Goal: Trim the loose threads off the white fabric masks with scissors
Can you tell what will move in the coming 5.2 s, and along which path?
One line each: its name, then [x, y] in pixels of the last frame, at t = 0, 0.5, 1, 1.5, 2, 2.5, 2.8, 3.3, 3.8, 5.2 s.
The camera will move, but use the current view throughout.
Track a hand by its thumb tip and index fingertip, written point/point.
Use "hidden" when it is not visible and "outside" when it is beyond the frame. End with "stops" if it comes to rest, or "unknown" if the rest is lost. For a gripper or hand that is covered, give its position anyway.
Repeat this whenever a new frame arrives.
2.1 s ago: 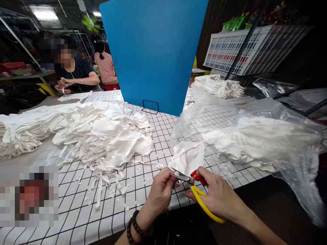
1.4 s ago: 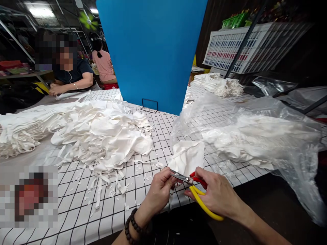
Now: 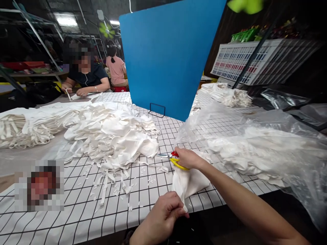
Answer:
red and yellow scissors: [174, 159] [198, 120] [193, 171] [172, 165] [193, 182] [186, 177] [181, 174] [192, 183] [186, 185] [195, 158]
white fabric mask: [188, 181] [172, 145] [154, 166] [150, 170] [152, 167] [153, 166] [151, 167] [152, 166] [152, 167] [138, 148]
left hand: [185, 207]/[187, 219] [141, 153]/[145, 154] [138, 189]/[134, 182] [167, 179]/[181, 184] [174, 172]/[178, 174] [175, 178]/[179, 179] [171, 178]/[173, 182] [171, 176]/[173, 181] [173, 178]/[174, 186] [129, 126]/[130, 127]
right hand: [174, 162]/[176, 158] [185, 122]/[191, 119] [187, 175]/[192, 171] [171, 167]/[173, 164] [194, 178]/[193, 175] [179, 182]/[184, 171] [172, 175]/[178, 169] [187, 191]/[192, 181] [185, 193]/[188, 184] [197, 158]/[199, 155]

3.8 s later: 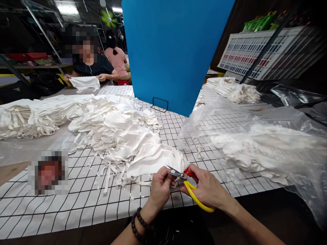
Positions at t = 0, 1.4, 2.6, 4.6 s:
red and yellow scissors: [188, 180] [197, 154] [203, 176] [195, 171]
white fabric mask: [153, 161] [141, 142] [138, 144] [138, 144]
white fabric mask: hidden hidden [199, 166] [175, 162]
left hand: [175, 172]/[175, 180] [131, 119]/[132, 121] [182, 178]/[180, 170] [173, 170]/[174, 174]
right hand: [186, 187]/[189, 178] [199, 154]/[201, 151] [195, 176]/[203, 171] [187, 174]/[191, 171]

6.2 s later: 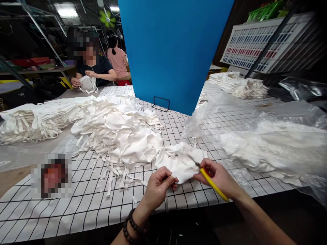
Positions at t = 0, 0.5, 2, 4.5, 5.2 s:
red and yellow scissors: [204, 172] [182, 146] [180, 162] [197, 172] [191, 175]
white fabric mask: [181, 161] [176, 166] [151, 161] [152, 154] [149, 165]
left hand: [176, 176]/[176, 183] [169, 183]/[168, 190] [169, 167]/[172, 170] [181, 166]/[179, 168] [176, 168]/[180, 172]
right hand: [195, 176]/[203, 173] [183, 146]/[184, 143] [174, 168]/[179, 164] [190, 181]/[200, 173] [185, 182]/[194, 173]

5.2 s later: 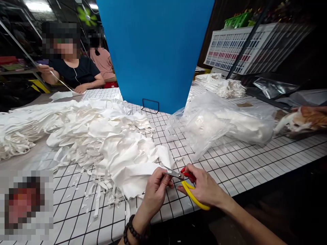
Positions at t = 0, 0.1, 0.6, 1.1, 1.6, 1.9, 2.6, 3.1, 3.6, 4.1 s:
red and yellow scissors: [185, 180] [185, 180] [185, 181] [184, 183] [194, 164] [204, 145] [226, 136] [230, 134] [235, 144] [195, 158]
white fabric mask: [141, 174] [141, 175] [141, 175] [140, 176] [130, 161] [121, 163] stops
white fabric mask: hidden hidden hidden hidden hidden hidden hidden [203, 129] [181, 156] [178, 156]
left hand: [170, 175]/[173, 179] [170, 175]/[173, 179] [170, 175]/[173, 181] [170, 176]/[172, 182] [124, 131]/[125, 132] [170, 139]/[167, 140] [207, 122]/[207, 120] [205, 134]/[205, 131] [172, 160]/[171, 155] [185, 167]/[184, 166]
right hand: [179, 188]/[187, 178] [179, 188]/[187, 179] [180, 186]/[189, 180] [177, 188]/[190, 184] [192, 164]/[193, 161] [204, 148]/[208, 141] [225, 137]/[231, 133] [226, 136]/[234, 131] [232, 146]/[240, 142] [193, 161]/[196, 157]

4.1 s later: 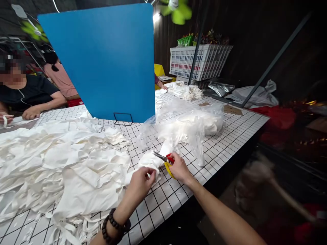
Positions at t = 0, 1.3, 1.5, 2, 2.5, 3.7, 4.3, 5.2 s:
red and yellow scissors: [167, 161] [165, 150] [163, 149] [159, 172] [165, 154] [161, 180] [160, 185] [175, 163]
white fabric mask: [151, 163] [145, 167] [146, 167] [139, 170] [151, 169] [140, 166] [142, 167] [144, 169]
left hand: [157, 173]/[158, 172] [130, 174]/[130, 176] [130, 177]/[127, 179] [153, 167]/[156, 172] [143, 176]/[141, 171] [138, 183]/[143, 186] [142, 184]/[147, 193] [138, 184]/[142, 188]
right hand: [166, 165]/[168, 160] [163, 155]/[167, 150] [161, 152]/[167, 148] [154, 176]/[159, 169] [162, 159]/[165, 153] [156, 194]/[163, 180] [158, 195]/[164, 184] [168, 171]/[175, 169]

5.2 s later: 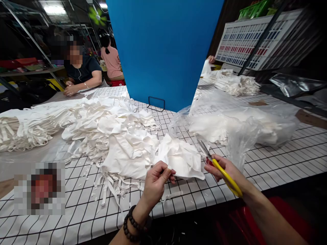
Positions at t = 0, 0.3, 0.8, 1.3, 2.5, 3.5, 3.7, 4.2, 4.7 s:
red and yellow scissors: [214, 162] [218, 158] [187, 152] [197, 143] [179, 170] [181, 180] [180, 180] [181, 181] [184, 180]
white fabric mask: [179, 157] [175, 155] [162, 159] [159, 155] [144, 161] [146, 161] [146, 160] [146, 161] [146, 158]
left hand: [172, 169]/[174, 174] [154, 162]/[156, 165] [135, 171]/[136, 179] [123, 147]/[124, 154] [167, 178]/[169, 181] [161, 177]/[164, 179] [162, 177]/[165, 180] [163, 178]/[167, 183] [160, 173]/[163, 178]
right hand: [205, 168]/[211, 169] [208, 162]/[215, 157] [183, 159]/[188, 152] [188, 152]/[190, 145] [171, 172]/[176, 164] [178, 186]/[182, 177] [177, 185]/[181, 177] [178, 183]/[187, 179] [180, 185]/[189, 179]

